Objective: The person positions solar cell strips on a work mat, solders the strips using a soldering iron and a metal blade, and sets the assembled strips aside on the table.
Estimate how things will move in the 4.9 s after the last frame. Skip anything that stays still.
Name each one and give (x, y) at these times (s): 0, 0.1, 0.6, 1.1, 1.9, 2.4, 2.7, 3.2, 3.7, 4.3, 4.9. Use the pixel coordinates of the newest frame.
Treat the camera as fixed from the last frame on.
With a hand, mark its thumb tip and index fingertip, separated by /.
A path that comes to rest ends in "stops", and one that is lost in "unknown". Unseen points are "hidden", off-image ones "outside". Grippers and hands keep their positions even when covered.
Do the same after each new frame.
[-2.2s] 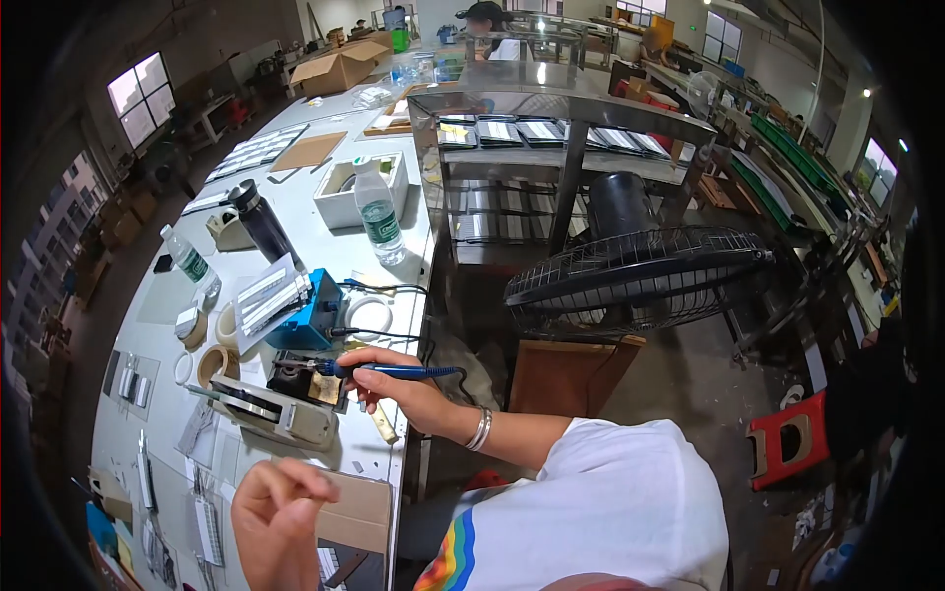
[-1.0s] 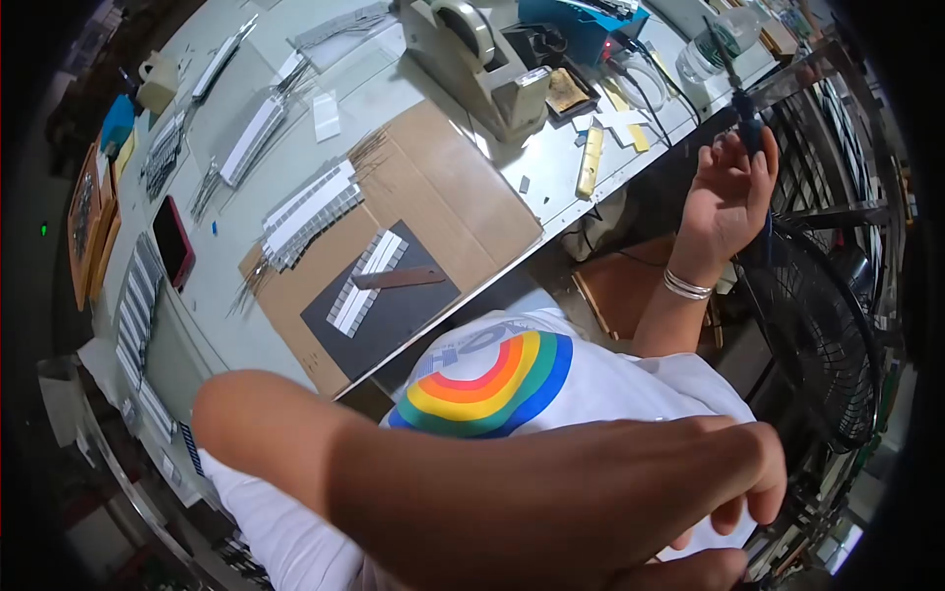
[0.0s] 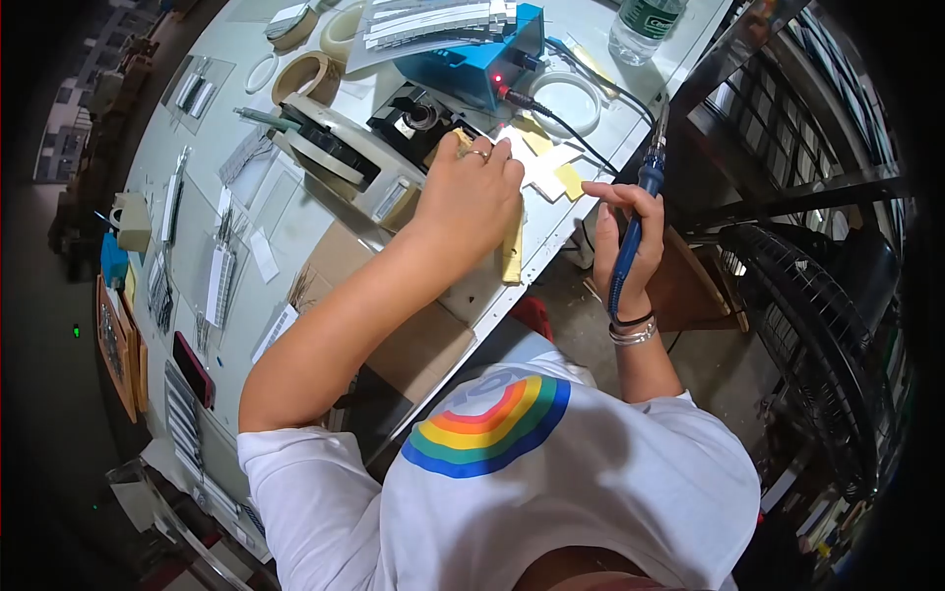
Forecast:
blue soldering iron: (650, 177) (651, 177) (659, 177) (620, 183) (620, 185) (626, 186) (659, 160) (659, 166) (538, 241) (408, 331) (344, 368)
short thin metal ribbon: hidden hidden hidden hidden hidden hidden hidden (589, 194) (483, 292) hidden hidden
left hand: (495, 190)/(499, 169) (503, 185)/(505, 161) (527, 184)/(521, 151) (485, 140)/(487, 142) (498, 126)/(498, 126) (531, 109)/(516, 117) (569, 123)/(561, 141) (581, 191)/(578, 189) (473, 295)/(468, 285) (347, 384)/(351, 380) (308, 464)/(311, 463)
right hand: (605, 207)/(614, 192) (607, 207)/(615, 191) (614, 209)/(623, 192) (587, 213)/(590, 193) (585, 213)/(591, 193) (590, 213)/(597, 193) (598, 185)/(633, 161) (594, 206)/(626, 170) (489, 312)/(507, 282) (391, 373)/(384, 345) (375, 402)/(346, 401)

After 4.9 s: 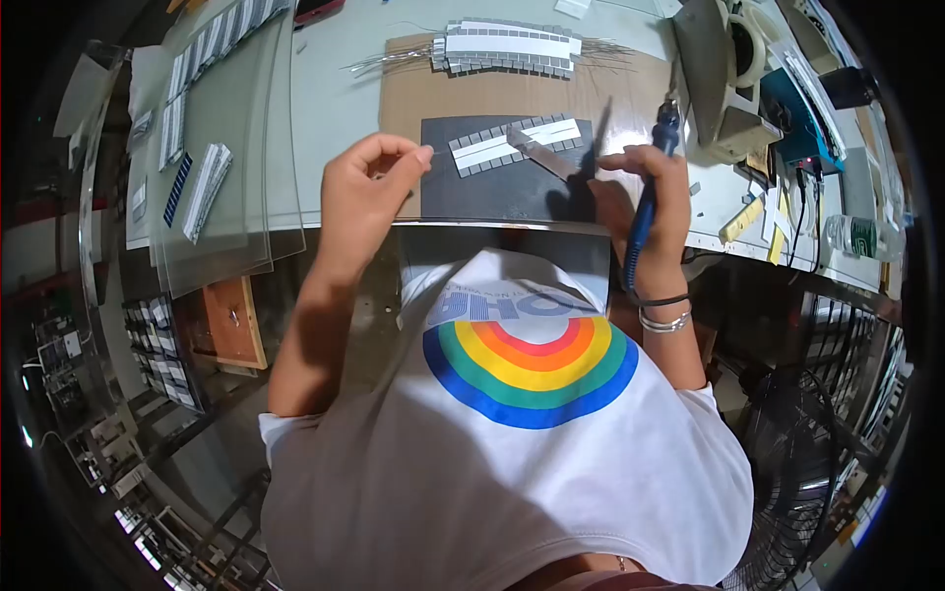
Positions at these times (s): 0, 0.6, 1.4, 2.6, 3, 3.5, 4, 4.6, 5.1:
blue soldering iron: (664, 137) (654, 154) (649, 163) (556, 131) (557, 130) (557, 133) (627, 133) (621, 199) (611, 186)
left hand: (428, 151)/(425, 155) (468, 152)/(460, 152) (469, 162)/(461, 164) (472, 161)/(471, 139) (494, 200)/(496, 163) stops
right hand: (601, 184)/(624, 153) (588, 193)/(612, 157) (589, 194)/(608, 172) (540, 187)/(519, 152) (538, 187)/(519, 151) (535, 189)/(516, 151) (605, 198)/(640, 132) (628, 208)/(646, 196) (626, 181)/(635, 182)

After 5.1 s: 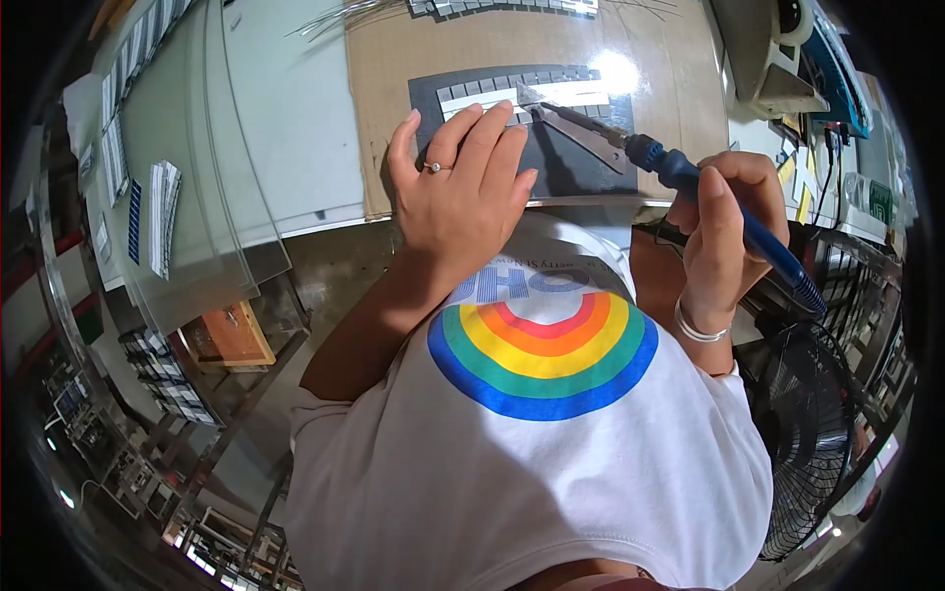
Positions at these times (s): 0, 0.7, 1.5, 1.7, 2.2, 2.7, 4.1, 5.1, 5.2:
blue soldering iron: (679, 173) (669, 163) (661, 162) (659, 161) (655, 164) (695, 171) (679, 153) (672, 152) (670, 153)
left hand: (519, 177)/(516, 137) (520, 176)/(514, 139) (515, 175)/(515, 138) (519, 178)/(513, 140) (517, 173)/(516, 137) (499, 185)/(502, 171) (517, 157)/(501, 114) stops
right hand: (703, 173)/(707, 169) (697, 162)/(699, 162) (684, 160)/(688, 166) (681, 160)/(686, 166) (670, 164)/(680, 170) (725, 178)/(724, 178) (711, 144)/(708, 154) (704, 145)/(703, 153) (701, 145)/(701, 153)

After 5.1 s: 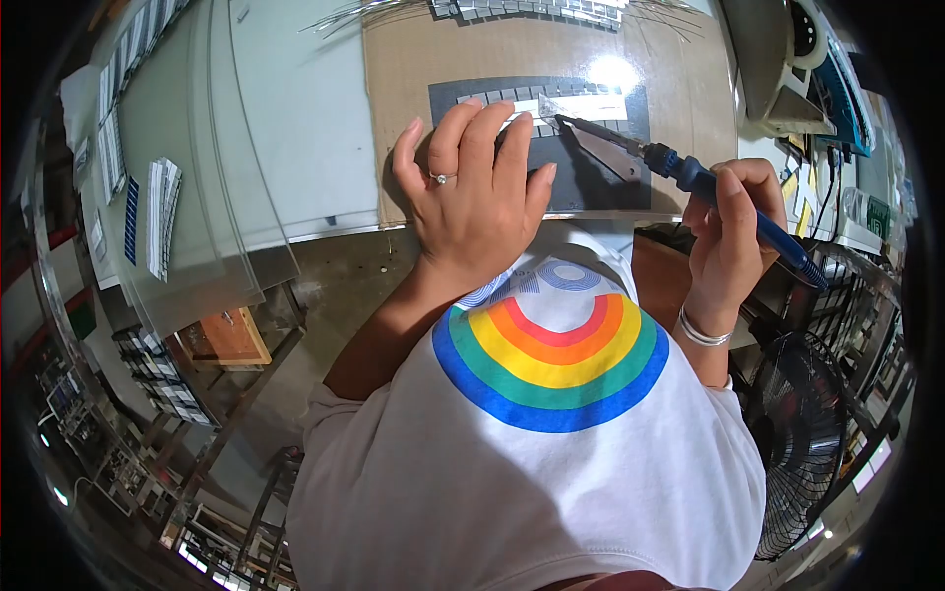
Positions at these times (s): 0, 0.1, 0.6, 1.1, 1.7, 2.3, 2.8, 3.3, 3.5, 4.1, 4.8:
blue soldering iron: (691, 174) (689, 176) (748, 193) (855, 227) (781, 164) (759, 171) (747, 179) (707, 187) (695, 182) (687, 174) (681, 173)
left hand: (534, 169)/(525, 128) (534, 169)/(525, 127) (534, 168)/(519, 115) (532, 175)/(529, 127) (526, 193)/(517, 129) (515, 193)/(523, 130) stops
right hand: (722, 171)/(720, 178) (720, 170)/(718, 177) (786, 197)/(775, 199) (878, 262)/(870, 236) (800, 192)/(795, 159) (783, 190)/(776, 161) (773, 192)/(767, 169) (735, 195)/(734, 182) (721, 189)/(722, 179) (709, 176)/(711, 170) (705, 174)/(705, 167)

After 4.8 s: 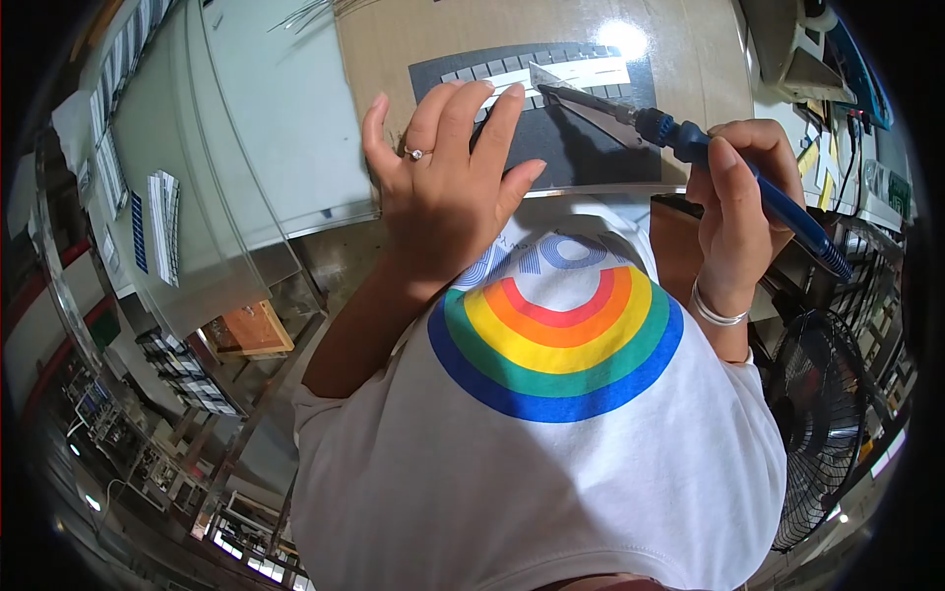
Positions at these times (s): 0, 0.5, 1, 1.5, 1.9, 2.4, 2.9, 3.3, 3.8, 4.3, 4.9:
blue soldering iron: (690, 143) (690, 141) (743, 156) (749, 163) (743, 160) (771, 171) (781, 146) (697, 56) (702, 63) (723, 75) (796, 108)
short thin metal ribbon: hidden (493, 95) (493, 95) hidden hidden hidden (517, 94) (599, 104) (639, 150) (639, 128) (622, 130)
left hand: (511, 167)/(517, 100) (510, 164)/(462, 95) (489, 161)/(436, 101) (514, 155)/(520, 103) (506, 142)/(503, 94) (495, 88)/(496, 89) (500, 88)/(496, 83) (570, 99)/(569, 101) (637, 144)/(631, 134) (622, 136)/(611, 134) (602, 82)/(605, 88)
right hand: (717, 144)/(717, 137) (714, 140)/(716, 137) (772, 163)/(769, 149) (779, 170)/(777, 157) (772, 166)/(769, 156) (796, 179)/(792, 164) (811, 187)/(796, 124) (618, 126)/(679, 42) (644, 122)/(691, 52) (657, 129)/(716, 58) (728, 129)/(788, 98)

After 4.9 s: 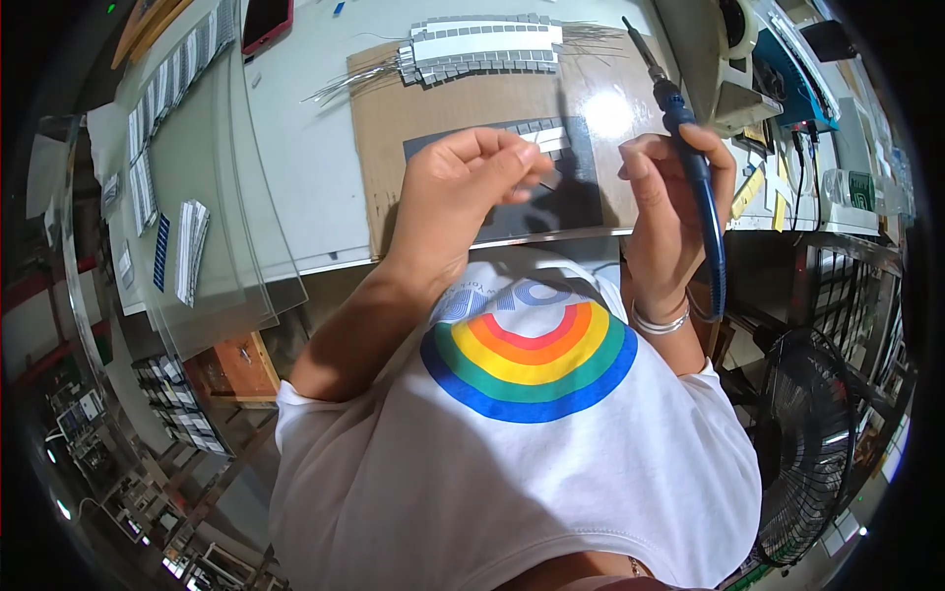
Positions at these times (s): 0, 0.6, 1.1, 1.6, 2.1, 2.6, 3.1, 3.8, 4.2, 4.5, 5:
blue soldering iron: (682, 129) (617, 131) (580, 148) (546, 166) (594, 157) (572, 151) (566, 151) (547, 152) (544, 155) (544, 155) (629, 151)
flat metal blade: hidden hidden (548, 181) (531, 176) (544, 166) (534, 165) (530, 166) hidden hidden hidden (522, 172)
short thin metal ribbon: (542, 177) (546, 140) (525, 182) (509, 213) (498, 164) (499, 160) (495, 161) hidden hidden hidden hidden
left hand: (527, 146)/(534, 151) (537, 129)/(538, 121) (501, 205)/(502, 181) (487, 218)/(486, 212) (479, 166)/(472, 165) (479, 164)/(474, 160) (479, 164)/(471, 158) (471, 163)/(468, 147) (483, 208)/(489, 160) (487, 214)/(485, 165) (493, 216)/(488, 163)
right hand: (626, 162)/(677, 124) (554, 180)/(611, 121) (561, 201)/(566, 156) (538, 214)/(534, 178) (558, 201)/(554, 178) (542, 200)/(534, 173) (544, 201)/(529, 173) (539, 200)/(517, 173) (532, 202)/(512, 174) (530, 204)/(513, 174) (570, 206)/(589, 150)

